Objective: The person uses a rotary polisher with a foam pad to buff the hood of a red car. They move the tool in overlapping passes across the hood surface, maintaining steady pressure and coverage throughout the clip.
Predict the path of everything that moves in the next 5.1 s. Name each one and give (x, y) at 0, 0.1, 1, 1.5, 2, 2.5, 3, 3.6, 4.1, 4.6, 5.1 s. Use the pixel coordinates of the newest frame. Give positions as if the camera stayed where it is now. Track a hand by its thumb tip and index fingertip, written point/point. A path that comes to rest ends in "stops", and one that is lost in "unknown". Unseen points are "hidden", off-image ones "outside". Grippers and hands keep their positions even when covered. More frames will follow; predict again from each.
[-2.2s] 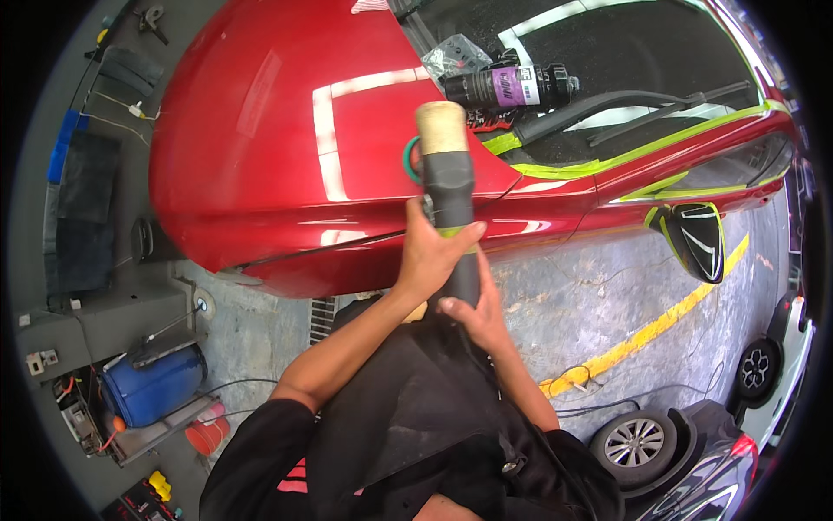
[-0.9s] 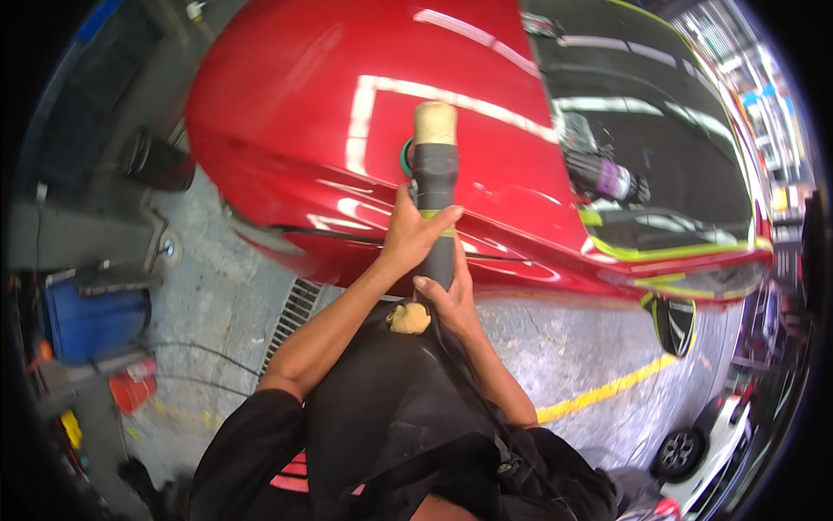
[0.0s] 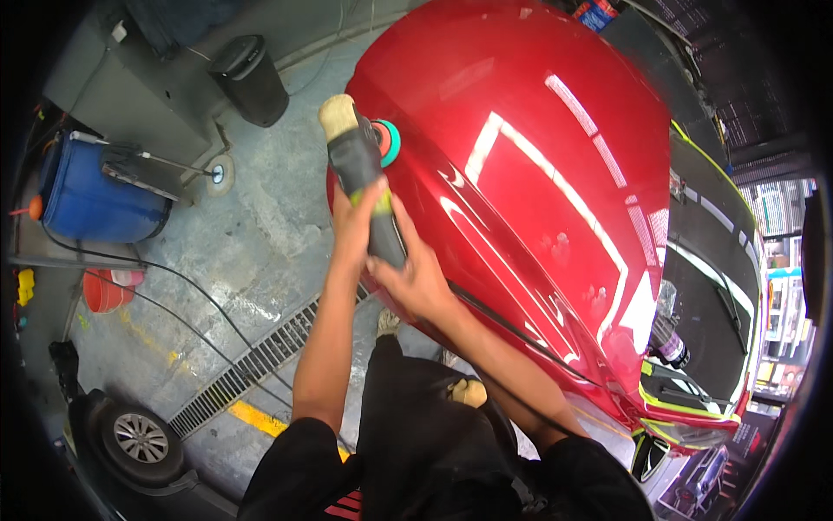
rotary polisher with green foam pad: (363, 176) (381, 210) (562, 401) (535, 362) (381, 212) (359, 72) (513, 231) (604, 25) (431, 13) (454, 180) (478, 238)
left hand: (382, 180)/(370, 170) (403, 222)/(383, 207) (570, 429)/(562, 404) (542, 391)/(532, 371) (392, 226)/(397, 224) (358, 81)/(366, 91) (521, 255)/(512, 244) (572, 38)/(648, 82) (368, 11)/(485, 51) (441, 187)/(465, 215) (470, 259)/(484, 246)
right hand: (370, 262)/(399, 195) (387, 299)/(416, 238) (516, 456)/(538, 424) (506, 434)/(538, 386) (386, 302)/(416, 240) (339, 138)/(379, 102) (449, 293)/(503, 275) (471, 428)/(488, 406) unknown

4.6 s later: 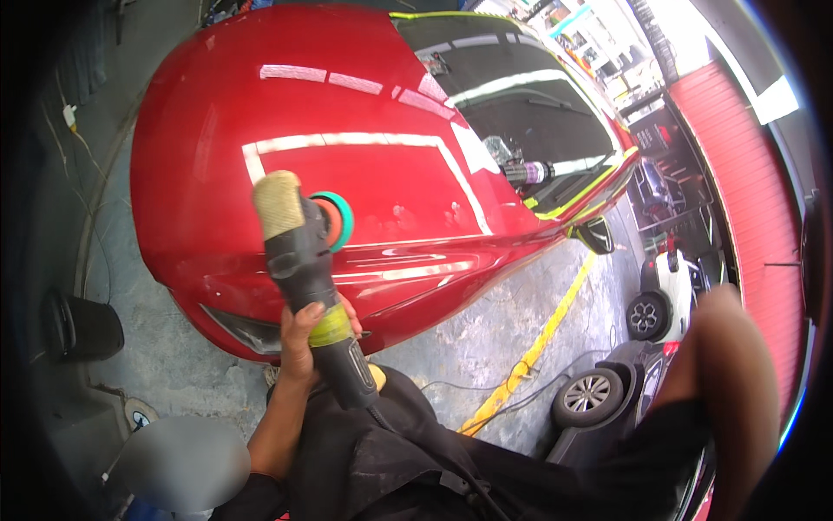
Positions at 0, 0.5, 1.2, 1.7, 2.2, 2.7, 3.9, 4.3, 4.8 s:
rotary polisher with green foam pad: (310, 284) (359, 292) (416, 259) (435, 252) (509, 198) (403, 198) (181, 272) (263, 322) (401, 333)
left hand: (313, 304)/(338, 291) (373, 313)/(363, 286) (431, 273)/(420, 260) (457, 269)/(441, 261) (519, 215)/(501, 204) (418, 213)/(399, 202) (170, 299)/(201, 273) (247, 350)/(273, 325) (421, 351)/(395, 333)

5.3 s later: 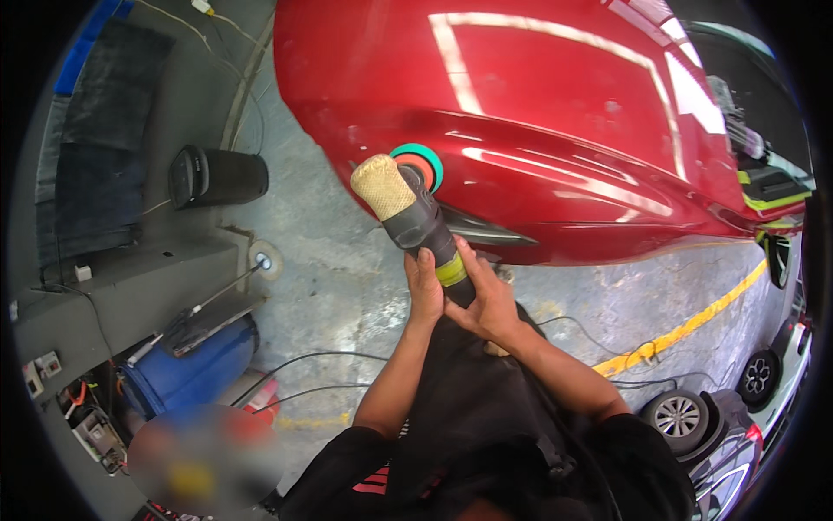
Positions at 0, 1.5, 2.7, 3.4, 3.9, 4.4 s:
rotary polisher with green foam pad: (422, 228) (329, 187) (468, 258) (340, 186) (374, 193) (419, 216)
left hand: (420, 251)/(440, 232) (325, 209)/(355, 195) (488, 302)/(479, 283) (317, 211)/(350, 192) (335, 220)/(377, 210) (395, 246)/(422, 236)
right hand: (445, 301)/(463, 237) (349, 251)/(348, 192) (452, 338)/(496, 290) (350, 255)/(366, 192) (351, 266)/(388, 210) (379, 299)/(436, 247)

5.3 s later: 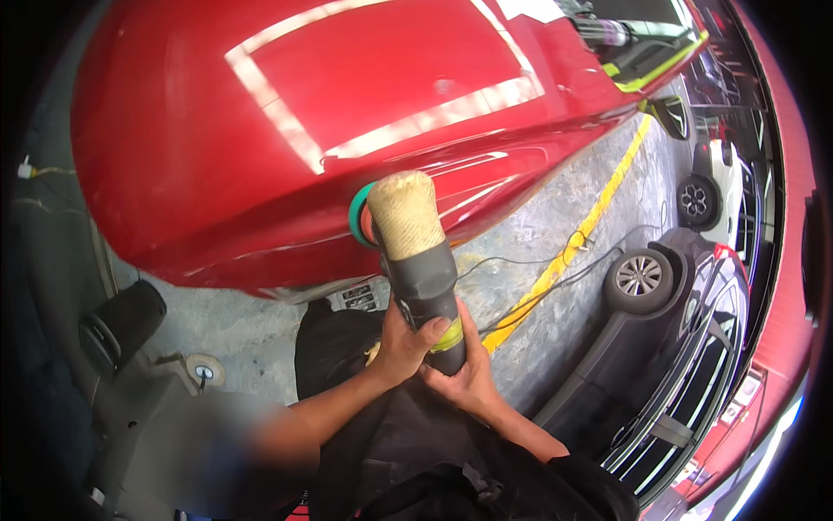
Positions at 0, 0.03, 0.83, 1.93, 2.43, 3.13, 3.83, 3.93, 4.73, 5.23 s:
rotary polisher with green foam pad: (422, 271) (438, 262) (562, 171) (535, 185) (604, 165) (594, 173) (556, 186) (552, 183) (467, 205) (632, 118)
left hand: (440, 322)/(427, 283) (460, 310)/(445, 272) (589, 201)/(564, 170) (576, 213)/(552, 189) (624, 194)/(599, 174) (627, 192)/(603, 180) (589, 193)/(570, 191) (590, 189)/(569, 185) (529, 217)/(471, 185) (651, 140)/(626, 120)
right hand: (418, 369)/(452, 295) (434, 361)/(469, 286) (549, 233)/(570, 189) (527, 254)/(545, 202) (596, 221)/(597, 193) (624, 230)/(605, 188) (613, 236)/(586, 188) (608, 239)/(578, 189) (522, 267)/(505, 205) (638, 171)/(631, 144)

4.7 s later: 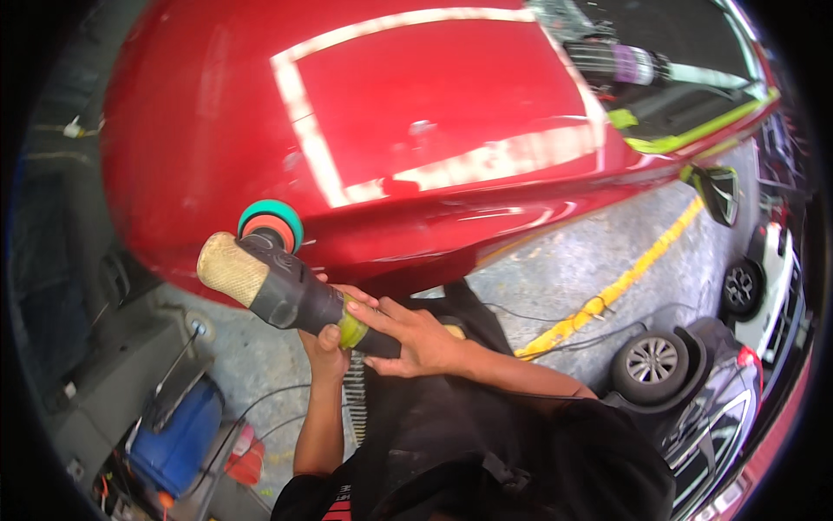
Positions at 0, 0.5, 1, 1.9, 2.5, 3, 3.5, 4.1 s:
rotary polisher with green foam pad: (297, 294) (626, 205) (568, 69) (642, 206) (408, 210) (246, 214) (582, 106) (407, 53)
left hand: (336, 329)/(324, 270) (642, 246)/(617, 207) (566, 67)/(554, 79) (650, 231)/(630, 205) (436, 253)/(421, 218) (255, 234)/(270, 216) (595, 124)/(575, 105) (414, 54)/(413, 52)
right hand: (373, 363)/(348, 302) (602, 287)/(624, 240) (570, 137)/(579, 92) (625, 271)/(641, 229) (429, 326)/(459, 230) (293, 310)/(288, 214) (583, 161)/(590, 134) (434, 103)/(449, 56)

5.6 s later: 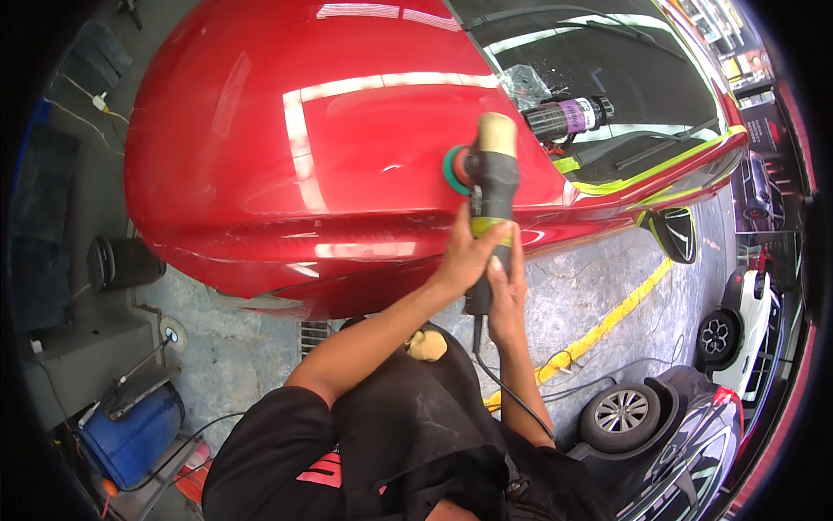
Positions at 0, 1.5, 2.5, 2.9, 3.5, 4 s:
rotary polisher with green foam pad: (492, 202) (176, 230) (128, 146) (204, 109) (231, 129) (129, 183)
left hand: (506, 224)/(493, 208) (182, 241)/(188, 228) (128, 147)/(141, 142) (205, 108)/(217, 104) (224, 138)/(243, 131) (132, 189)/(143, 182)
right hand: (491, 260)/(512, 227) (187, 276)/(197, 227) (122, 170)/(142, 141) (194, 141)/(226, 113) (218, 175)/(253, 145) (125, 216)/(142, 180)

